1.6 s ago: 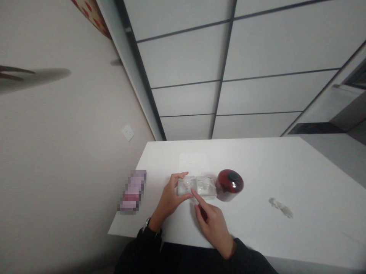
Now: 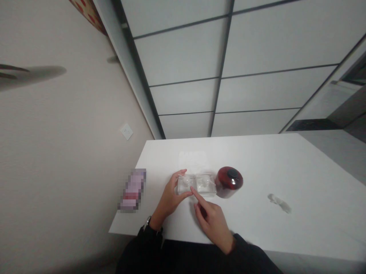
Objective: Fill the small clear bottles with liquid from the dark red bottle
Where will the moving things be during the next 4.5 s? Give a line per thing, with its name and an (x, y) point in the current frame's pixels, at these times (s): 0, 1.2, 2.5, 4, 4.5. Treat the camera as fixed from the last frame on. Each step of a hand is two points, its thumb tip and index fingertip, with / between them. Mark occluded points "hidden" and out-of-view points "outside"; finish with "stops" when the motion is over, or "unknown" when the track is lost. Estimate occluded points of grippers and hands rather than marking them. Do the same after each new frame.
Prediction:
clear glass stopper: (185, 181) (185, 181) (182, 177) (183, 177) (184, 154)
left hand: (192, 192)/(186, 177) (192, 191)/(185, 174) (183, 176)/(180, 169) (184, 177)/(181, 170) (185, 150)/(181, 142)

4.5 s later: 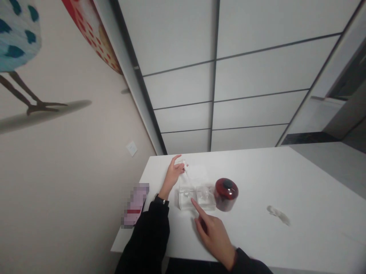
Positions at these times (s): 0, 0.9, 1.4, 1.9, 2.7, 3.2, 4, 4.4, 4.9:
left hand: (186, 163)/(182, 157) (188, 169)/(186, 164) (186, 166)/(184, 161) (208, 198)/(213, 185) (209, 196)/(210, 188) (207, 197)/(209, 188) (206, 196)/(214, 183) (208, 195)/(212, 185) (206, 198)/(208, 172)
right hand: (196, 219)/(191, 199) (196, 220)/(192, 200) (201, 219)/(195, 201) (211, 216)/(206, 201) (212, 214)/(206, 201) (212, 213)/(206, 201) (210, 216)/(204, 199) stops

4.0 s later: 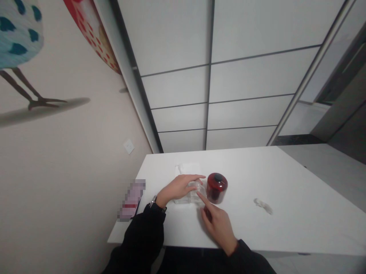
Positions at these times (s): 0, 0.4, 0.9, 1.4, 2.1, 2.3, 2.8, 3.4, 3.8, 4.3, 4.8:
clear glass stopper: (198, 186) (198, 185) (197, 185) (197, 186) (196, 184) (195, 180) (193, 177) (194, 177) (192, 175) (193, 176) (195, 176)
left hand: (199, 189)/(207, 178) (200, 188)/(205, 180) (198, 191)/(201, 167) (202, 198)/(205, 170) (196, 190)/(202, 170) (197, 186)/(200, 169) (194, 181)/(196, 165) (195, 182)/(198, 167) (194, 177)/(199, 170) stops

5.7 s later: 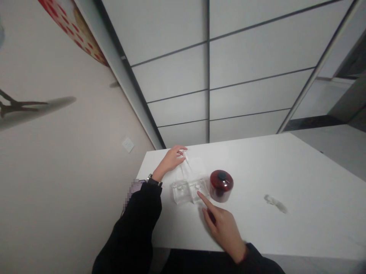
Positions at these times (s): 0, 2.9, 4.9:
clear glass stopper: (185, 158) (192, 165) (192, 165)
left hand: (184, 158)/(188, 151) outside unknown
right hand: (203, 208)/(198, 193) (222, 176)/(216, 175) (218, 177)/(221, 173)

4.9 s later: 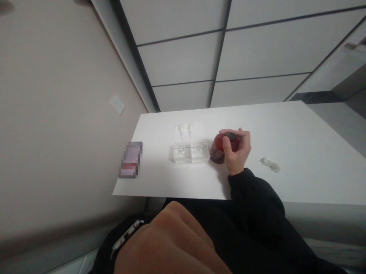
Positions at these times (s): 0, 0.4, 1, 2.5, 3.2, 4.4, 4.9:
square clear glass bottle: (182, 155) (182, 155) (182, 155) (182, 155) (182, 155) (177, 161) (174, 170)
dark red bottle: (221, 148) (221, 148) (221, 148) (221, 148) (221, 148) (221, 148) (220, 170)
small black bottle cap: (230, 137) (230, 134) (229, 133) (232, 130) (230, 123) (226, 127) (226, 127)
right hand: (223, 137)/(227, 133) (221, 138)/(228, 134) (217, 140)/(225, 132) (228, 141)/(224, 135) (224, 129)/(227, 128) (234, 140)/(230, 128) (212, 184)/(220, 155)

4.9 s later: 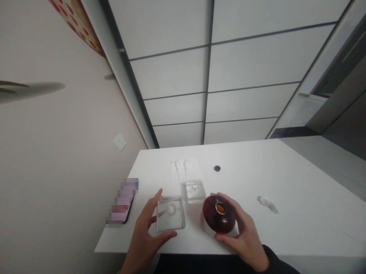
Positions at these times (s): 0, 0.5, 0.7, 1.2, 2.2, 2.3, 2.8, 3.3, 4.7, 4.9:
square clear glass bottle: (170, 214) (179, 209) (181, 209) (179, 204) (171, 200) (174, 200) (181, 204) (184, 206) stops
dark red bottle: (218, 214) (207, 218) (209, 218) (207, 218) (206, 218) (205, 219) (208, 218) stops
left hand: (172, 226)/(160, 193) (183, 226)/(174, 191) (185, 227)/(177, 190) (181, 222)/(170, 184) (173, 216)/(164, 181) (177, 217)/(167, 182) (186, 221)/(182, 185) (182, 225)/(187, 184) (181, 229)/(193, 185) (182, 230)/(193, 184)
right hand: (212, 233)/(217, 195) (201, 240)/(204, 200) (200, 240)/(204, 197) (200, 240)/(204, 197) (200, 237)/(207, 199) stops

